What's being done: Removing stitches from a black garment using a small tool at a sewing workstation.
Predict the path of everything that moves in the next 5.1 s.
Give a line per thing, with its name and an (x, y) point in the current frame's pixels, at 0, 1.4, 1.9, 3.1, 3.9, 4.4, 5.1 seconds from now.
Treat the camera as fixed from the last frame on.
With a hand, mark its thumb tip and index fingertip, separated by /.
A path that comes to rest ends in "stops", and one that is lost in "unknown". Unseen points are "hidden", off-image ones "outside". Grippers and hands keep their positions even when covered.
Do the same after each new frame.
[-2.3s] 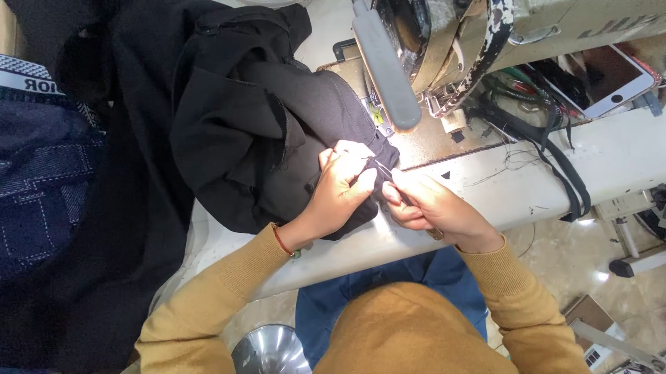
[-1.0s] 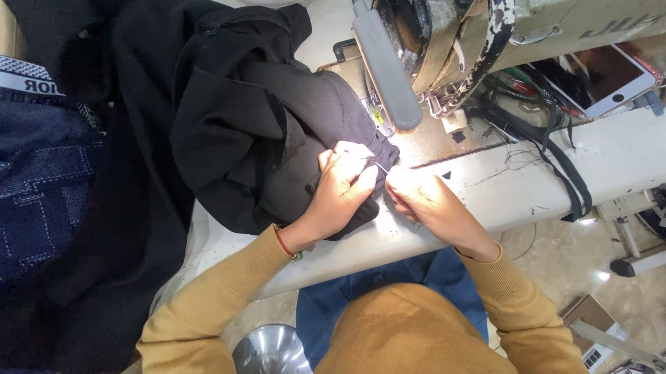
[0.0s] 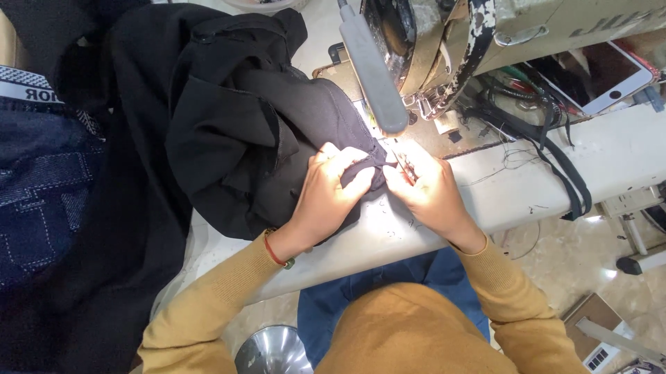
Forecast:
small metal thread snips: (406, 169) (399, 198) (395, 190) (388, 191) (384, 190) (393, 188) (404, 175)
left hand: (373, 168)/(370, 159) (369, 176)/(377, 151) (373, 180)/(378, 159) (368, 177)/(372, 171) (370, 177)/(373, 176) (373, 177)/(372, 175) (377, 184)/(371, 190)
right hand: (390, 172)/(391, 157) (404, 185)/(385, 218) (397, 177)/(410, 225) (394, 185)/(386, 214) (390, 184)/(381, 215) (401, 188)/(392, 215) (384, 177)/(396, 182)

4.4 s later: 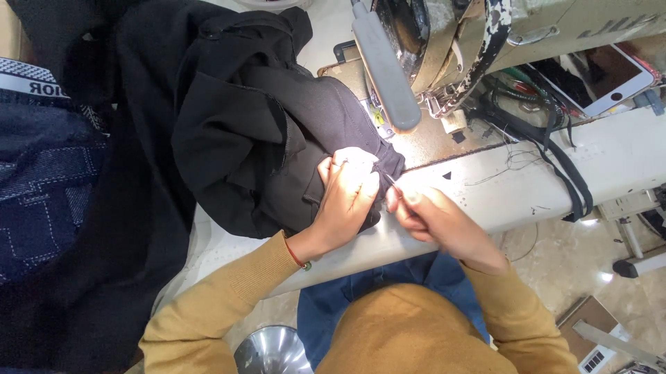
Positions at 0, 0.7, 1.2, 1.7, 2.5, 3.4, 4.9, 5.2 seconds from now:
black garment: (256, 127) (255, 123) (254, 122) (258, 144) (258, 145) (261, 137) stops
small metal thread snips: (396, 187) (407, 175) (417, 158) (397, 189) (392, 182) (390, 178) (402, 166) (419, 168)
left hand: (377, 176)/(376, 174) (381, 183)/(375, 189) (377, 173)/(378, 165) (378, 174)/(378, 172) (380, 175)/(381, 165) (380, 175)/(383, 165) (388, 187)/(389, 183) (365, 177)/(372, 173)
right hand: (405, 188)/(395, 214) (387, 176)/(399, 181) (416, 172)/(415, 158) (403, 186)/(398, 215) (398, 182)/(396, 212) (394, 180)/(392, 206) (406, 170)/(401, 189) (394, 168)/(393, 168)

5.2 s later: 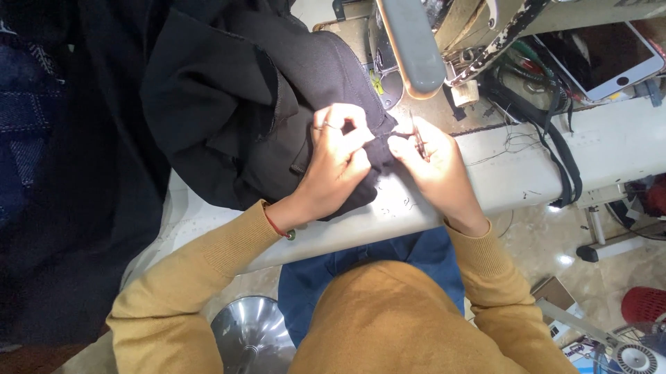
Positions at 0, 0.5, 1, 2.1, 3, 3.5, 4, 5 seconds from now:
small metal thread snips: (419, 141) (425, 127) (410, 139) (425, 155) (422, 157) (428, 156) (428, 157) (433, 160)
left hand: (362, 148)/(370, 144) (383, 180)/(366, 146) (326, 130)/(334, 124) (366, 145)/(369, 130) (372, 145)/(370, 132) (373, 143)/(376, 145) (374, 142)/(371, 142) (369, 141)/(364, 123)
right hand: (393, 141)/(392, 140) (403, 117)/(404, 113) (382, 136)/(398, 101) (394, 146)/(397, 139) (388, 143)/(395, 146) (407, 136)/(394, 145) (400, 141)/(403, 154) (397, 141)/(407, 146)

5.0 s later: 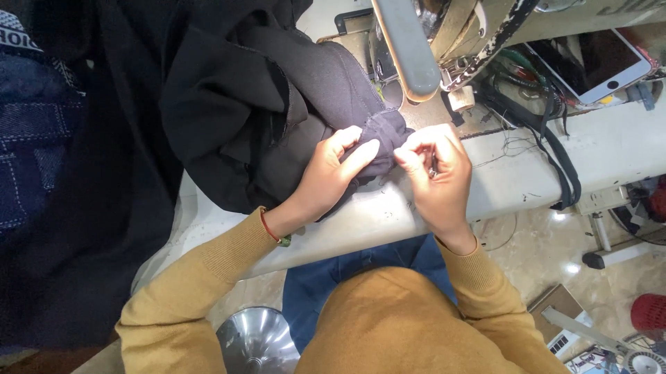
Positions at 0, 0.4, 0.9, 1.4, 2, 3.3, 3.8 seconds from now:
small metal thread snips: (433, 164) (443, 160) (438, 152) (442, 169) (443, 177) (435, 148) (421, 128)
left hand: (371, 148)/(365, 131) (372, 141)/(370, 127) (376, 145)/(369, 133) (418, 231)/(405, 195) (386, 177)/(384, 167) (377, 166)/(363, 149) (413, 165)/(401, 145)
right hand: (397, 147)/(407, 152) (429, 141)/(427, 151) (412, 137)/(411, 142) (412, 174)/(418, 164) (432, 164)/(421, 163) (401, 156)/(403, 150) (396, 141)/(401, 149)

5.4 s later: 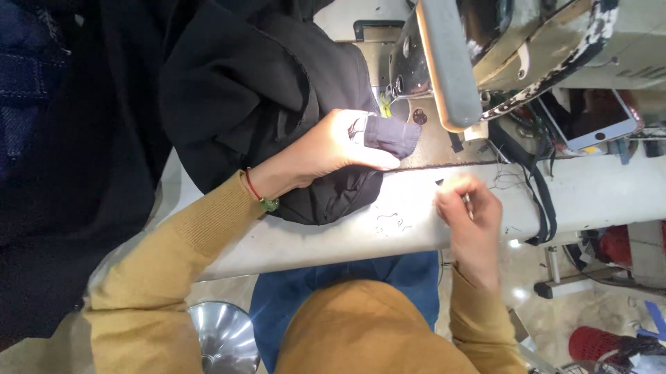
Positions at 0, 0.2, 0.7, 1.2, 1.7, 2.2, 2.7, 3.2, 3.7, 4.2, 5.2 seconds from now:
black garment: (258, 106) (261, 104) (263, 104) (262, 103) (264, 102) (270, 95) (274, 92) (277, 92) (277, 92) (276, 91) (284, 91)
small metal thread snips: (468, 205) (450, 188) (453, 184) (442, 166) (440, 167) (442, 206) (433, 185) (436, 178) (434, 179) (438, 172) (461, 176)
left hand: (405, 169)/(407, 144) (396, 162)/(397, 143) (399, 164)/(403, 141) (396, 151)/(384, 125) (390, 147)/(378, 131) (371, 163)/(370, 174) (373, 185)/(365, 186) (371, 180)/(365, 188) (371, 177)/(367, 189) stops
right hand: (441, 188)/(439, 202) (417, 168)/(427, 160) (432, 165)/(426, 177) (404, 162)/(405, 151) (408, 165)/(407, 153) (419, 171)/(428, 181) (398, 175)/(408, 161) (396, 173)/(411, 151) (399, 175)/(408, 155) (408, 170)/(420, 153) (430, 168)/(444, 155)

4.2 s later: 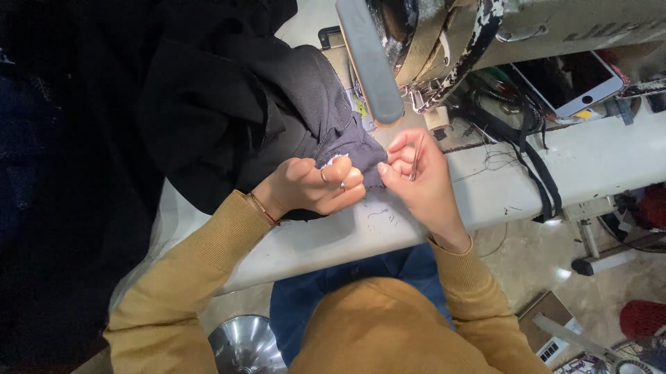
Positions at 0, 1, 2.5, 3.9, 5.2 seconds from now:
small metal thread snips: (415, 163) (436, 164) (413, 178) (423, 170) (423, 169)
right hand: (386, 166)/(395, 147) (405, 160)/(417, 146) (391, 162)/(398, 168) (385, 164)/(394, 149) (381, 165)/(396, 151)

